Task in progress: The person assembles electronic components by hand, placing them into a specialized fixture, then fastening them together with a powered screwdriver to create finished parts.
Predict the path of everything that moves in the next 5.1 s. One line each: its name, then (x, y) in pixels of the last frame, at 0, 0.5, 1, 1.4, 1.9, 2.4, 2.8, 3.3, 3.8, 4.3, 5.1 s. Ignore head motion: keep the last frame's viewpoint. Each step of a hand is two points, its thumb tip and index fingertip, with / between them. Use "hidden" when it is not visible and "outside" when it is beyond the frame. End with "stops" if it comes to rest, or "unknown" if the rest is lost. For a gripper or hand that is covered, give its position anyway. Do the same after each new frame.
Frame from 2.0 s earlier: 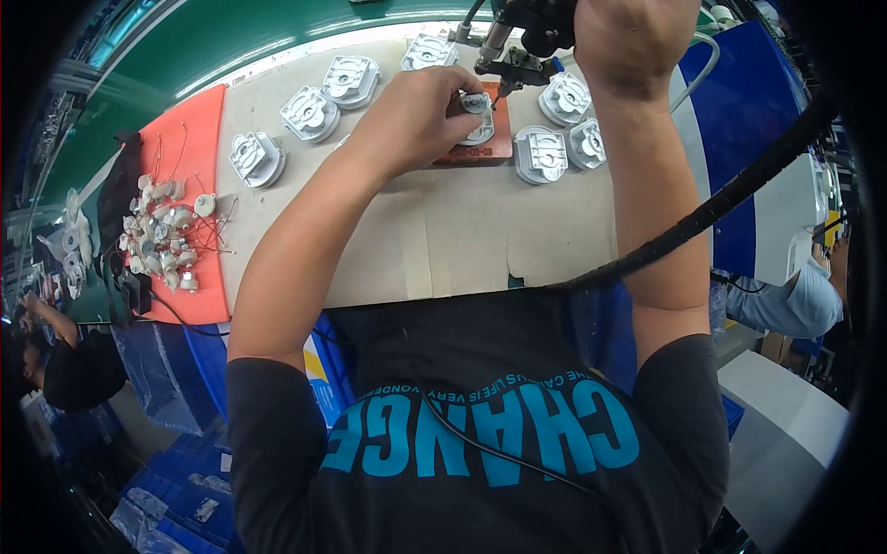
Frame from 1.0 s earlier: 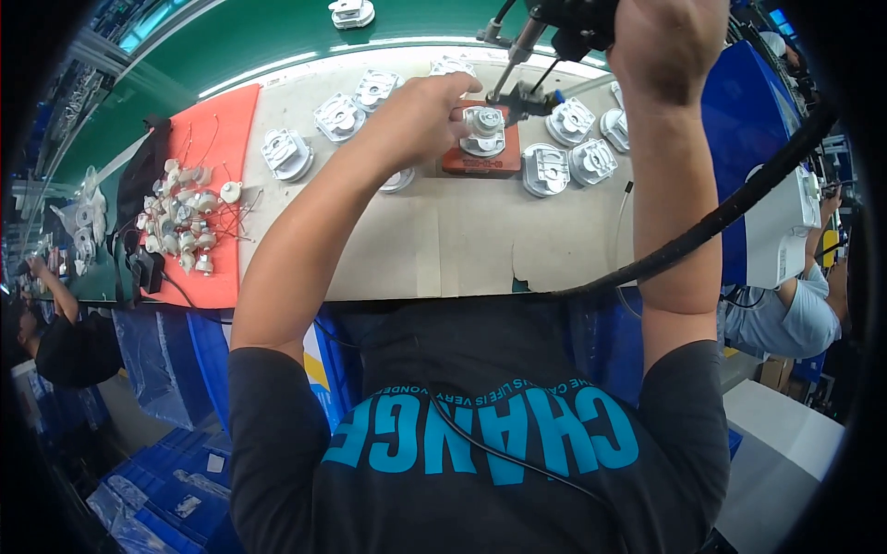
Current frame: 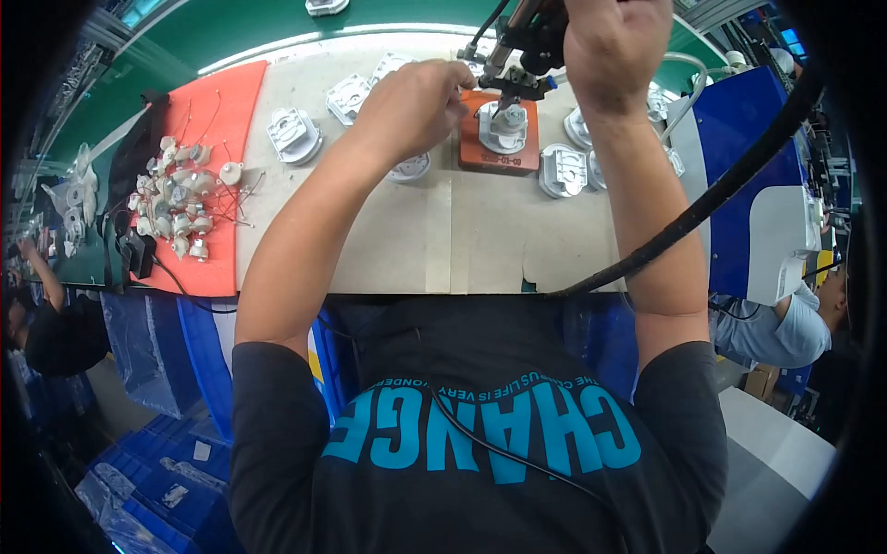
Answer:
black powered screwdriver: (532, 39) outside hidden hidden hidden hidden outside stops
white plastic housing: (503, 133) (495, 133) (227, 252) (248, 306) hidden hidden hidden hidden hidden hidden hidden
small round wired motor: (509, 118) (495, 116) (294, 260) (236, 316) hidden hidden hidden hidden hidden hidden hidden
white plastic housing: (327, 4) (327, 4) (327, 4) (327, 4) (327, 4) (327, 4) (327, 4) (187, 68) (279, 45) (310, 71) (316, 83)
white plastic housing: hidden hidden (562, 114) (562, 114) (562, 114) (562, 114) (562, 114) (562, 114) (583, 45) (588, 28) (503, 130)
left hand: (457, 104)/(461, 83) (503, 124)/(509, 99) (333, 145)/(314, 127) (243, 306)/(238, 308) (277, 256)/(270, 239) (270, 274)/(259, 256) (125, 291)/(114, 293) (206, 68)/(181, 53) (292, 58)/(269, 21) (334, 70)/(282, 72) (205, 104)/(199, 133)

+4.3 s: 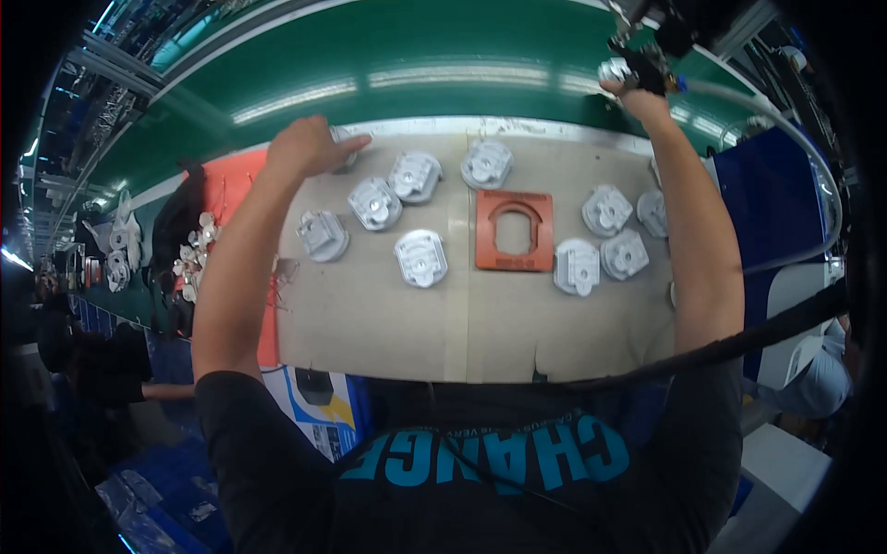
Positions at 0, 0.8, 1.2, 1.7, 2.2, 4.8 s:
black powered screwdriver: (663, 35) (663, 35) (663, 35) (663, 35) (663, 35) (611, 133)
white plastic housing: (341, 147) (343, 169) stops
white plastic housing: (614, 72) (530, 209) (516, 218) (509, 223) (509, 223) (520, 228)
small round wired motor: (267, 272) (267, 272) (227, 256) (160, 226) (374, 195) (518, 202)
left hand: (365, 143)/(315, 141) (241, 186)/(239, 207) (296, 240)/(276, 224) (183, 200)/(178, 175) (384, 189)/(382, 158) (524, 216)/(508, 194)
right hand: (598, 87)/(623, 78) (545, 241)/(519, 177) (547, 255)/(529, 183) (568, 246)/(565, 190) (564, 251)/(564, 198) unknown

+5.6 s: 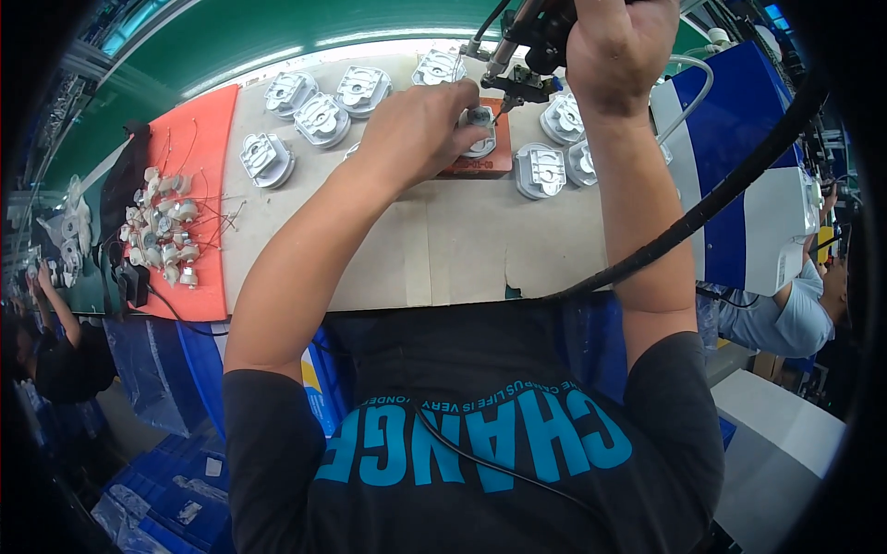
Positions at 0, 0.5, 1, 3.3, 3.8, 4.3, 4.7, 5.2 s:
black powered screwdriver: (535, 42) (524, 51) (510, 34) hidden hidden outside stops
white plastic housing: (480, 135) (479, 136) (473, 132) (300, 311) hidden hidden hidden hidden
white plastic housing: hidden hidden hidden (660, 56) (660, 56) (660, 56) (660, 56) (636, 30)

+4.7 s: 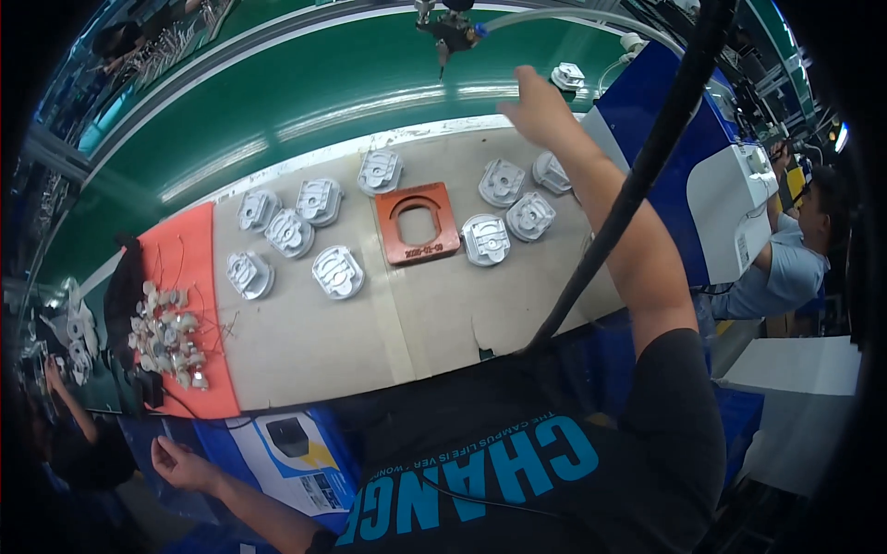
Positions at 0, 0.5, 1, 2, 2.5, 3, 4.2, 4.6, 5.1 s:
black powered screwdriver: (450, 21) (450, 21) (450, 21) (450, 21) (450, 21) (450, 21) (435, 74) (441, 139) (431, 150)
white plastic housing: (567, 78) (549, 62) (537, 53) (407, 215) (410, 220) (410, 225) (414, 214) (421, 218) (425, 220)
small round wired motor: hidden hidden (193, 289) (161, 290) (349, 200) (398, 210) (406, 201) (415, 202) (420, 201)
left hand: (156, 436)/(154, 438) (187, 374)/(176, 366) (193, 309)/(188, 306) (152, 306)/(148, 268) (343, 210)/(349, 189) (387, 217)/(413, 207) (411, 212)/(404, 189) (421, 217)/(412, 195) (426, 216)/(416, 193)
right hand: (499, 98)/(517, 71) (502, 77)/(506, 60) (522, 56)/(543, 53) (412, 244)/(394, 175) (438, 242)/(418, 173) (495, 201)/(495, 148) outside (425, 11)/outside (421, 38)/(454, 15)

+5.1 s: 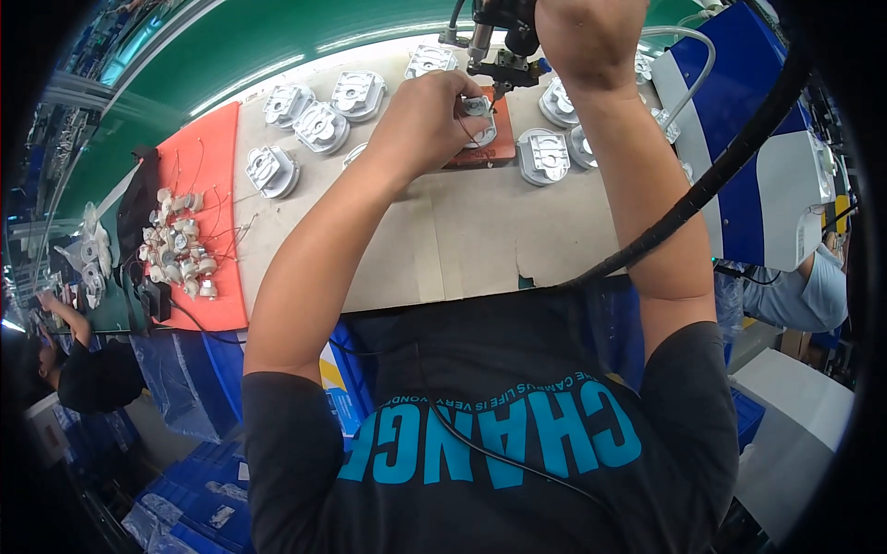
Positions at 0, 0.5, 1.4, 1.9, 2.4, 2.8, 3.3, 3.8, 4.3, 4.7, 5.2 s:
black powered screwdriver: (504, 30) (507, 20) (459, 18) outside outside hidden hidden hidden hidden outside outside
white plastic housing: (478, 126) (476, 124) (476, 123) (476, 123) (468, 122) (390, 103) (273, 359) (345, 303) hidden hidden hidden
small round wired motor: (474, 107) (474, 104) (479, 109) (479, 109) (459, 105) (354, 102) (261, 370) hidden hidden hidden hidden
white plastic housing: (560, 102) (560, 102) (560, 102) (560, 102) (560, 102) (560, 102) (612, 62) (629, 53) (625, 56) (548, 98) (461, 120)
left hand: (481, 121)/(472, 96) (483, 120)/(474, 95) (433, 92)/(427, 93) (434, 106)/(427, 94) (470, 121)/(472, 93) (359, 119)/(344, 88) (263, 366)/(253, 369) (331, 296)/(332, 296) (341, 266)/(338, 264) (324, 304)/(324, 296) (297, 308)/(296, 303)

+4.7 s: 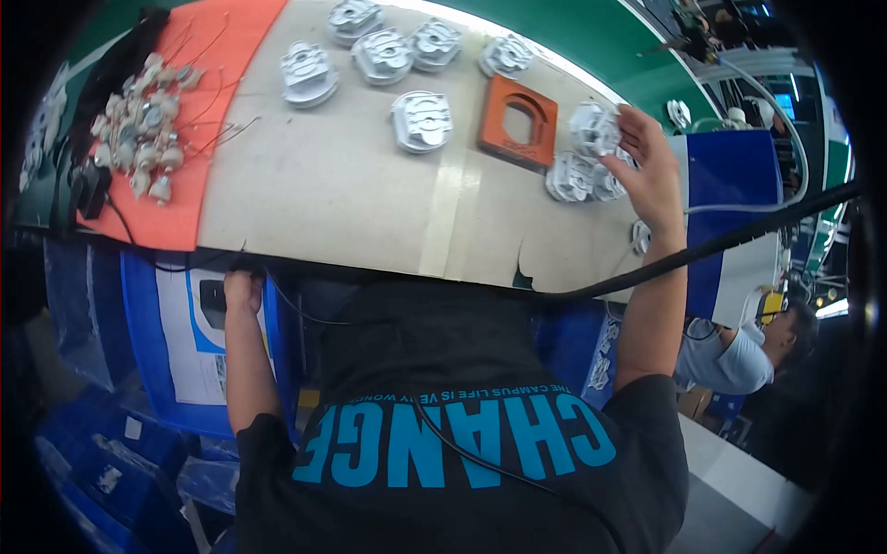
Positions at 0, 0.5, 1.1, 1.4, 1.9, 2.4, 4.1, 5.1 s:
black powered screwdriver: (700, 39) (700, 39) (700, 39) (700, 39) (700, 39) (700, 39) (603, 56) (612, 50)
white plastic housing: (595, 130) (524, 112) (533, 117) stops
small round wired motor: hidden hidden (188, 78) (190, 79) (184, 47) (489, 70) (512, 103) (519, 102)
left hand: (248, 253)/(249, 245) (218, 250)/(218, 245) (176, 75)/(161, 72) (183, 80)/(172, 69) (184, 43)/(177, 33) (498, 76)/(486, 53) (520, 115)/(520, 88) (525, 118)/(520, 79)
right hand: (603, 153)/(620, 106) (543, 128)/(536, 79) (567, 153)/(560, 99) (579, 181)/(577, 135) (578, 175)/(580, 132) (604, 164)/(613, 127) (731, 19)/(737, 21) (728, 21)/(739, 22)

